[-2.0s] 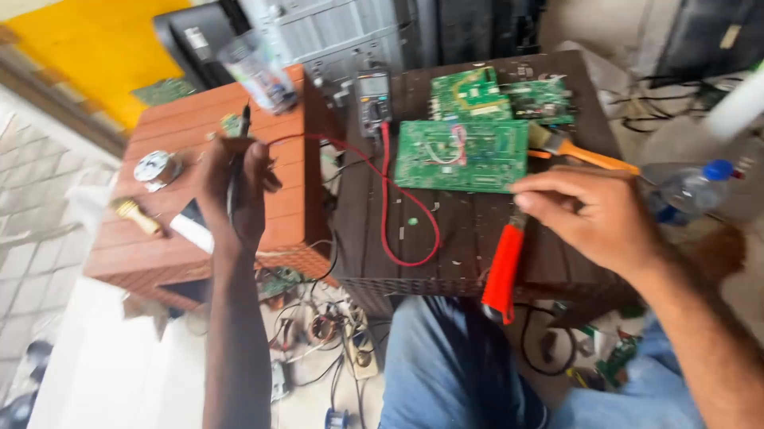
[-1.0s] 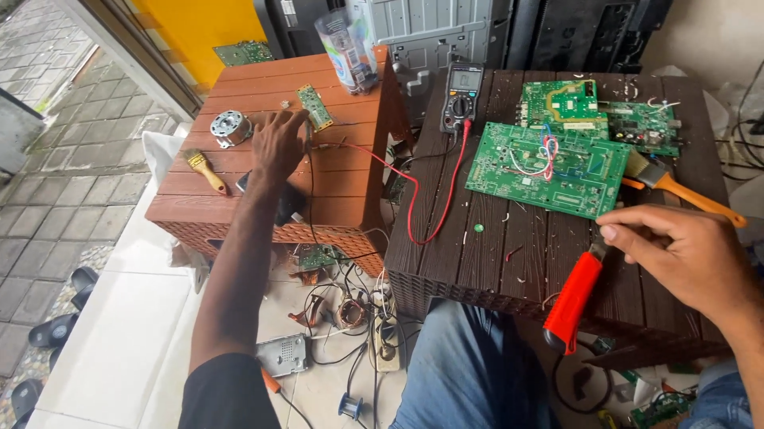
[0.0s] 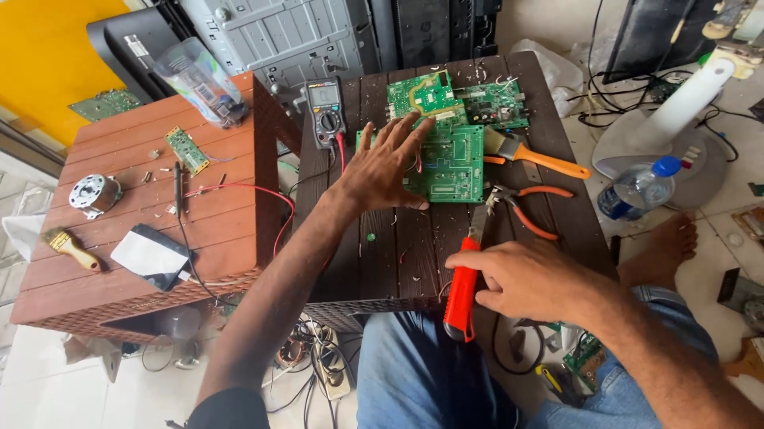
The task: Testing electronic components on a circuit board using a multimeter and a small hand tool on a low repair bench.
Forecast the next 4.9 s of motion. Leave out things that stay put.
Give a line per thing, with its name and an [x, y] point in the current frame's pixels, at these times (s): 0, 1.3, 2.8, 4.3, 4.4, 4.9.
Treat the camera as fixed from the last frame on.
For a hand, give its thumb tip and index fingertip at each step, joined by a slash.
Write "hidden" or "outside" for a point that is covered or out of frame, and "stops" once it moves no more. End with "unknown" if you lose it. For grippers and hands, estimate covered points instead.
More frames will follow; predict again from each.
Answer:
large green circuit board with jumper wires: [434, 164] [388, 115] [414, 138] [425, 141] [426, 142] [431, 146]
red utility knife: [462, 286] [480, 236] [465, 243] stops
left hand: [422, 211]/[432, 116] [334, 113]/[398, 96] [368, 133]/[409, 123] [377, 137]/[419, 139] [380, 139]/[419, 141] [388, 144]/[426, 150]
right hand: [486, 294]/[450, 262] [501, 234]/[490, 213] [461, 205]/[449, 156] [461, 207]/[438, 177] [457, 209]/[434, 179] [454, 208]/[441, 182]

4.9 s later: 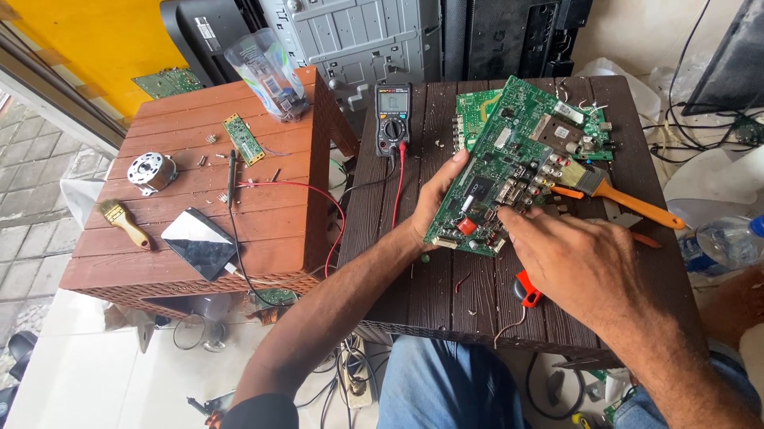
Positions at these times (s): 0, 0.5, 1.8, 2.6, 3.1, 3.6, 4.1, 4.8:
large green circuit board with jumper wires: [506, 164] [510, 166] [509, 117] [456, 165] [455, 165] [502, 186] [496, 172] [483, 183]
small orange screwdriver: [566, 191] [566, 191] [566, 191] [566, 191] [566, 191] [566, 191] [560, 189] [591, 183]
left hand: [460, 156]/[497, 167] [462, 156]/[503, 168] [476, 171]/[466, 116] [440, 201]/[428, 180] [457, 186]/[450, 178] [488, 191]/[462, 129] [481, 159]/[446, 111] [476, 163]/[441, 117]
right hand: [525, 236]/[515, 206] [526, 228]/[515, 211] [596, 221]/[590, 199] [570, 231]/[561, 225] [558, 234]/[551, 231] [572, 232]/[562, 221] [577, 205]/[575, 195] [598, 187]/[602, 187]

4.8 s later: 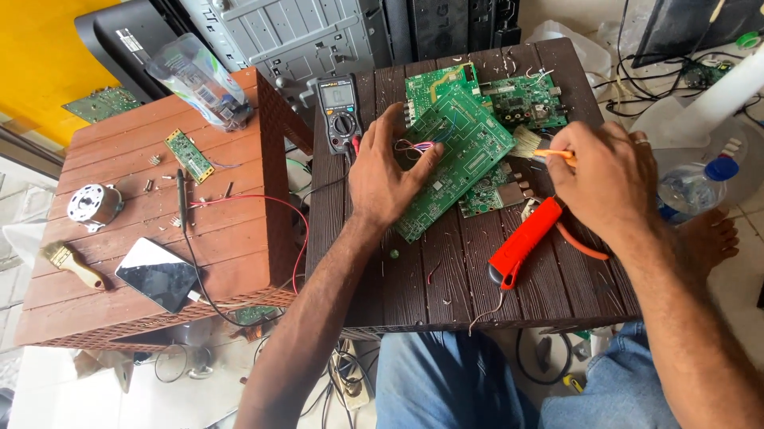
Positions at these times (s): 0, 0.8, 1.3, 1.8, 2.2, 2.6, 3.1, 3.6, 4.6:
large green circuit board with jumper wires: [451, 157] [451, 157] [451, 157] [451, 157] [445, 159] [466, 140] [490, 128] [492, 130] [503, 128]
small orange screwdriver: [552, 153] [540, 173] [538, 174] [543, 178] [543, 177] hidden hidden hidden hidden
left hand: [438, 148]/[397, 106] [443, 155]/[402, 114] [444, 160]/[407, 122] [438, 158]/[408, 124] [411, 163]/[402, 118] [425, 157]/[409, 109] [400, 140]/[405, 110] [432, 167]/[439, 154] [421, 157]/[467, 157]
right hand: [559, 155]/[563, 154] [535, 182]/[536, 173] [524, 187]/[524, 183] [531, 192]/[531, 185] [530, 191]/[530, 184] [498, 191]/[500, 180] [540, 159]/[537, 153] [542, 163]/[541, 155] [564, 142]/[550, 126]

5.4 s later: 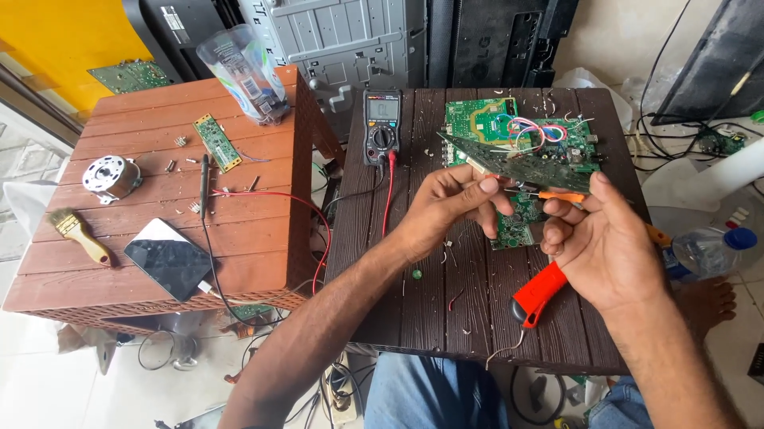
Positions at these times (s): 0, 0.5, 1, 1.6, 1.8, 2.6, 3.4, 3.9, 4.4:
large green circuit board with jumper wires: [531, 164] [537, 167] [539, 168] [545, 160] [551, 156] [557, 163] [578, 155] [540, 161] [533, 194]
small orange screwdriver: [559, 195] [563, 196] [567, 194] [574, 194] [594, 200] hidden [622, 193] [598, 198] [687, 174]
left hand: [490, 186]/[506, 189] [489, 179]/[508, 189] [487, 181]/[506, 201] [488, 182]/[505, 210] [498, 193]/[510, 198] [505, 214]/[509, 209] [481, 178]/[463, 131] [469, 173]/[474, 163] [464, 175]/[468, 170]
right hand: [602, 178]/[563, 187] [604, 180]/[572, 188] [604, 179]/[571, 185] [609, 181]/[581, 178] [607, 185]/[588, 183] [619, 185]/[599, 176] [641, 184]/[628, 182] [636, 206]/[602, 182] [712, 187]/[705, 169]

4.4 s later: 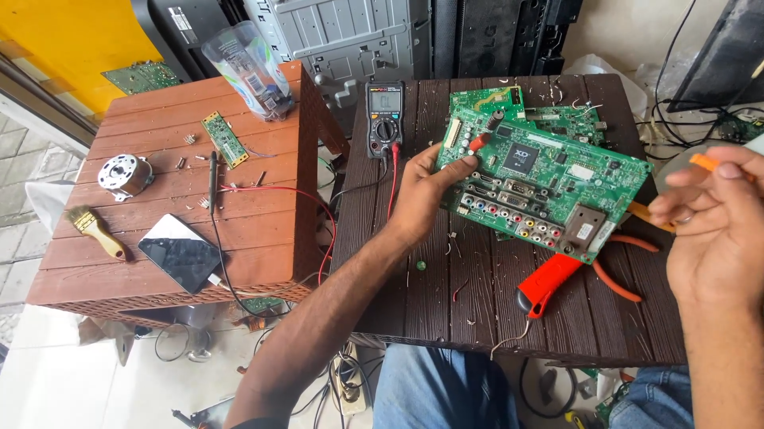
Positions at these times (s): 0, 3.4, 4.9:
large green circuit board with jumper wires: [540, 185] [508, 239] [513, 236]
small orange screwdriver: [702, 161] [595, 188] hidden
left hand: [469, 166]/[473, 161] [469, 179]/[469, 164] [309, 190]/[304, 185]
right hand: [729, 174]/[721, 155] [597, 209]/[596, 185] [532, 253]/[534, 219]

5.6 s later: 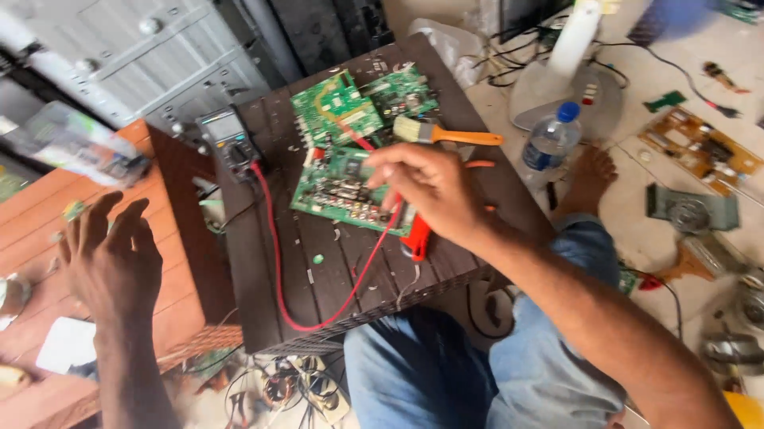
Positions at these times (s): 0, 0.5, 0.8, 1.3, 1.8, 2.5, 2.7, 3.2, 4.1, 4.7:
black multimeter probe: hidden hidden [84, 270] outside [101, 202] [255, 172] [260, 175] [269, 184] [277, 183] [277, 183]
red multimeter test lead: [328, 323] [372, 299] [376, 301] [371, 307] [400, 287] [402, 293] [402, 294] [404, 296] [407, 295] [410, 290]
left hand: [139, 220]/[145, 204] [104, 266]/[96, 259] [102, 285]/[80, 278] outside [116, 197]/[120, 185] [268, 180]/[266, 171] [274, 183]/[271, 173] [284, 189]/[282, 183] [298, 189]/[295, 182] [296, 191]/[295, 182]
right hand: [389, 176]/[370, 162] [405, 164]/[399, 148] [405, 168]/[400, 152] [396, 175]/[387, 162] [409, 135]/[392, 132] [381, 142]/[367, 132] [380, 141]/[367, 133] [373, 144]/[361, 134] [371, 147]/[359, 138] [372, 148]/[361, 141]

